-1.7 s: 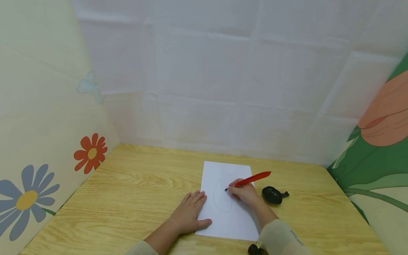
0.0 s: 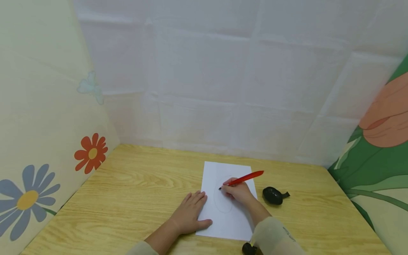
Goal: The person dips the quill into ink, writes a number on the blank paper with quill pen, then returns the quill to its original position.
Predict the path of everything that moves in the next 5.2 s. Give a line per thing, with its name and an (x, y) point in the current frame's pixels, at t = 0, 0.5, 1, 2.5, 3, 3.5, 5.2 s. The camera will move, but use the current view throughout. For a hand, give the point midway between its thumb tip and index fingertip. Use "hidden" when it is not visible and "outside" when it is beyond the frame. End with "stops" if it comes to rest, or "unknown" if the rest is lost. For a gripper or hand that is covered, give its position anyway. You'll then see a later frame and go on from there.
red feather quill pen: (242, 179) (241, 179) (239, 180) (254, 185) (261, 187) (271, 189) (302, 205)
right hand: (215, 186) (214, 186) (213, 187) (223, 187) (229, 188) (238, 188) (271, 188)

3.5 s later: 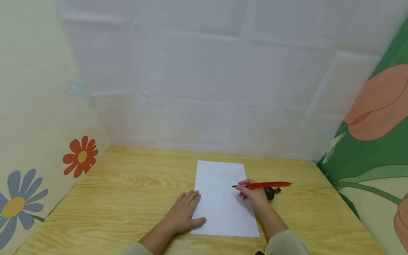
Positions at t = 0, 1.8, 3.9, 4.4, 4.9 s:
red feather quill pen: (263, 185) (293, 199) (285, 214) stops
right hand: (231, 185) (263, 184) (273, 190) (272, 193) (272, 193)

